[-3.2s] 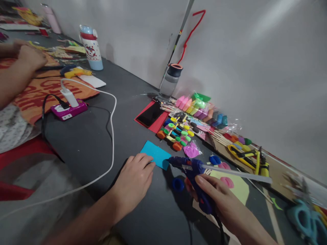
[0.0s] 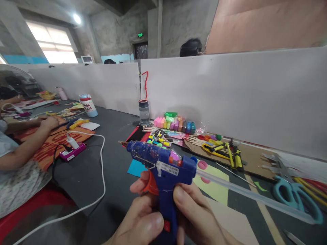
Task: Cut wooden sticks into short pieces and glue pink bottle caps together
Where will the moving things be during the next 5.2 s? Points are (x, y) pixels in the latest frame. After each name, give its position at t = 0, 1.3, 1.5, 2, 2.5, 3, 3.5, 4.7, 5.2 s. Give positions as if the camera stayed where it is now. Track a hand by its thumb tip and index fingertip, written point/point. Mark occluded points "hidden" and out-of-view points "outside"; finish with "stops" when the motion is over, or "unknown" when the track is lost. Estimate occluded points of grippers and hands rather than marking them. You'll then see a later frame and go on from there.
blue hot glue gun: (165, 174) (148, 174) (146, 176) (146, 180) (153, 172) (164, 162) (170, 171) stops
right hand: (169, 186)/(145, 185) (160, 185)/(157, 173) (161, 189)/(158, 177) (158, 193)/(158, 183) (159, 185)/(156, 175) (165, 174)/(155, 172) (174, 187)/(154, 187) (180, 196)/(160, 189) (180, 194)/(162, 185)

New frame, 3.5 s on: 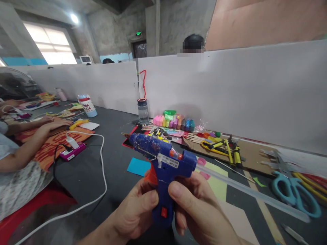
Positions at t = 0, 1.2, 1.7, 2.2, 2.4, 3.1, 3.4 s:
blue hot glue gun: (166, 167) (168, 169) (167, 167) (160, 166) (157, 167) (161, 155) (161, 155)
left hand: (160, 189)/(176, 198) (162, 202)/(174, 186) (164, 201)/(174, 187) (153, 184)/(165, 195) (151, 181)/(162, 184) (145, 174)/(154, 174) (145, 180)/(151, 180)
right hand: (168, 181)/(150, 182) (172, 189)/(154, 184) (173, 187)/(156, 180) (158, 178)/(140, 176) (155, 179)/(142, 179) (161, 160)/(152, 160) (161, 160)/(154, 158)

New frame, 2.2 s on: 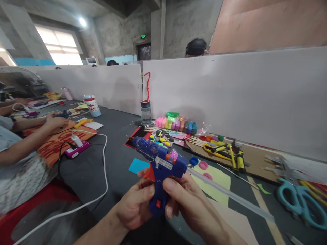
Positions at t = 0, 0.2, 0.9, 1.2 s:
blue hot glue gun: (162, 167) (160, 167) (164, 156) (164, 156)
left hand: (156, 184)/(167, 195) (153, 180)/(164, 185) (147, 174)/(156, 175) (147, 180)/(153, 180)
right hand: (161, 178)/(142, 176) (158, 179)/(145, 179) (163, 161)/(155, 161) (163, 161)/(156, 159)

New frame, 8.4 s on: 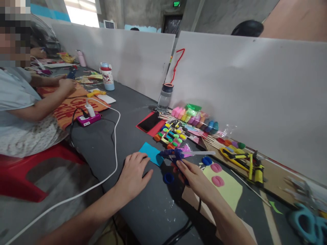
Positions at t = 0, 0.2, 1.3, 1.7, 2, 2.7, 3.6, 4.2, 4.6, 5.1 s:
blue hot glue gun: (176, 157) (176, 156) (177, 156) (177, 154) (174, 144) (148, 149) stops
left hand: (150, 168)/(151, 161) (150, 168)/(151, 160) (150, 168)/(151, 161) (150, 168)/(151, 161) (144, 159)/(142, 151) (155, 189)/(164, 177) (214, 192)/(220, 182) (226, 201)/(235, 208) (226, 202)/(233, 210) (214, 177)/(217, 172)
right hand: (175, 159)/(175, 172) (175, 160)/(175, 170) (175, 161)/(178, 171) (176, 159)/(177, 171) (171, 144)/(167, 152) (170, 164)/(163, 167) (237, 188)/(239, 185) (208, 174)/(209, 173) (200, 176)/(200, 174) (207, 179)/(207, 176)

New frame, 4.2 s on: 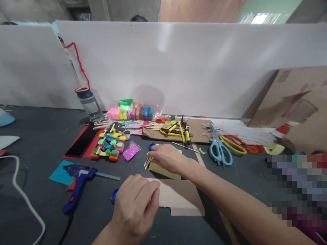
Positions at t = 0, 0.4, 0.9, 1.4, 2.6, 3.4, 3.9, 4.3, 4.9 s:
bunch of short wooden sticks: (148, 162) (147, 163) (146, 164) hidden (153, 182) (144, 176) (139, 168) stops
left hand: (154, 186)/(161, 188) (156, 186)/(162, 190) (142, 169)/(144, 161) (136, 164)/(136, 156) (161, 178)/(162, 184) (142, 166)/(142, 163) (133, 162)/(135, 154) (139, 167)/(141, 160) (146, 173)/(150, 171)
right hand: (153, 158)/(155, 156) (147, 165)/(148, 162) (153, 164)/(153, 161) (146, 166)/(148, 165) (160, 177)/(168, 192) (147, 170)/(154, 182) (159, 162)/(160, 159) (185, 152)/(189, 149) (185, 154)/(189, 154)

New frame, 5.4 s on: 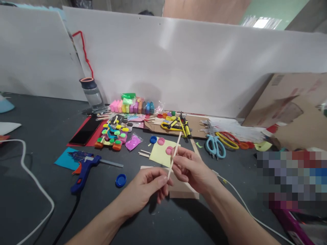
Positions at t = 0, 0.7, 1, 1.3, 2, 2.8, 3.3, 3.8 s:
long wooden stick: (174, 156) (161, 149) (152, 145) (152, 144) (151, 147) (149, 145) (149, 147) (165, 148)
yellow and black pliers: (184, 126) (184, 126) (184, 126) (184, 126) (184, 126) (185, 123) (192, 142) (176, 169)
left hand: (171, 174)/(170, 187) (165, 165)/(158, 175) (160, 160)/(158, 171) (161, 160)/(159, 170) (161, 161)/(159, 171) (162, 161)/(159, 172) (156, 159)/(157, 172) (163, 170)/(163, 184)
right hand: (169, 155)/(170, 159) (178, 133)/(181, 137) (183, 124)/(187, 123) (180, 124)/(184, 122) (190, 137)/(194, 140) (183, 125)/(185, 126) (199, 145)/(198, 148) (180, 176)/(170, 171)

